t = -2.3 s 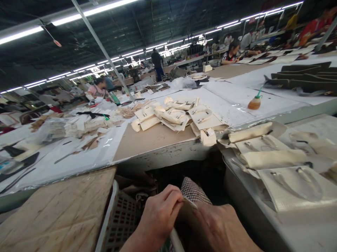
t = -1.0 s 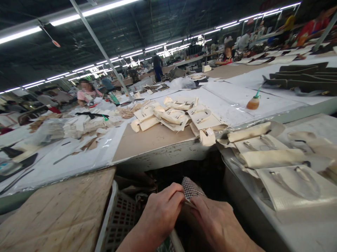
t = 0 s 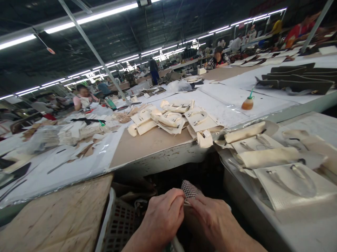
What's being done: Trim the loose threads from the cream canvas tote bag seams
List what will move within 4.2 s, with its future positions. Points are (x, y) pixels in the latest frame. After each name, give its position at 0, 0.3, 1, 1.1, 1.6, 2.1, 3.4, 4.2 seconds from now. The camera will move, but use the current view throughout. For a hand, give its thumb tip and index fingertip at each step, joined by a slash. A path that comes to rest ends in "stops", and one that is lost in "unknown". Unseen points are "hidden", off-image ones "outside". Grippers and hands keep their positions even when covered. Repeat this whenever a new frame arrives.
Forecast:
cream canvas tote bag: (189, 225) (189, 226) (177, 234) (176, 234) (176, 237) (176, 236) (186, 235) (180, 235)
left hand: (178, 203)/(184, 209) (179, 203)/(184, 209) (174, 209)/(178, 206) (172, 211)/(178, 203) (170, 212)/(175, 213) (174, 208)/(171, 219) (171, 208)/(173, 215) (161, 216)/(169, 217)
right hand: (193, 207)/(187, 209) (196, 205)/(190, 211) (186, 208)/(182, 208) (185, 207)/(181, 209) (180, 208)/(177, 213) (181, 205)/(182, 215) (192, 210)/(188, 217) (195, 233)/(183, 226)

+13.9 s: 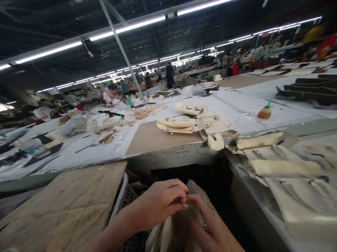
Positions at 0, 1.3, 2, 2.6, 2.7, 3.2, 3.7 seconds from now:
cream canvas tote bag: (176, 230) (173, 223) (176, 230) (175, 226) (175, 227) (170, 249) (171, 241)
left hand: (181, 208)/(182, 210) (183, 206)/(178, 198) (176, 209)/(174, 204) (170, 204)/(171, 213) (169, 204)/(172, 212) (165, 241)/(165, 216) (151, 242)/outside
right hand: (192, 222)/(183, 200) (184, 218)/(183, 214) (175, 211)/(173, 215) (179, 202)/(169, 203) (180, 203)/(170, 205) (173, 201)/(167, 205) (176, 201)/(170, 206)

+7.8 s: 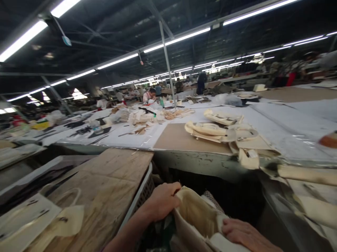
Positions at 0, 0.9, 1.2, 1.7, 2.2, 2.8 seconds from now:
cream canvas tote bag: (197, 220) (209, 228) (207, 228) (201, 222) (200, 222) (199, 235)
left hand: (176, 201)/(181, 203) (192, 198)/(194, 204) (190, 196)/(192, 202) (190, 195)/(191, 202) (192, 199)/(188, 201) (193, 214)/(196, 205)

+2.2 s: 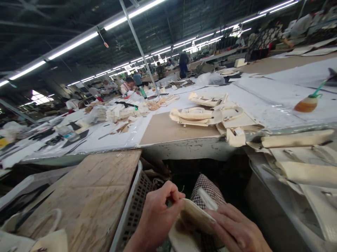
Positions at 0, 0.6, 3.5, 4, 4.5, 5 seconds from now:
cream canvas tote bag: (191, 225) (191, 241) hidden hidden (183, 200) (204, 208)
left hand: (181, 199)/(175, 206) (183, 218)/(186, 206) (154, 205)/(157, 198) unknown
right hand: (213, 225)/(204, 220) (195, 214)/(196, 229) unknown

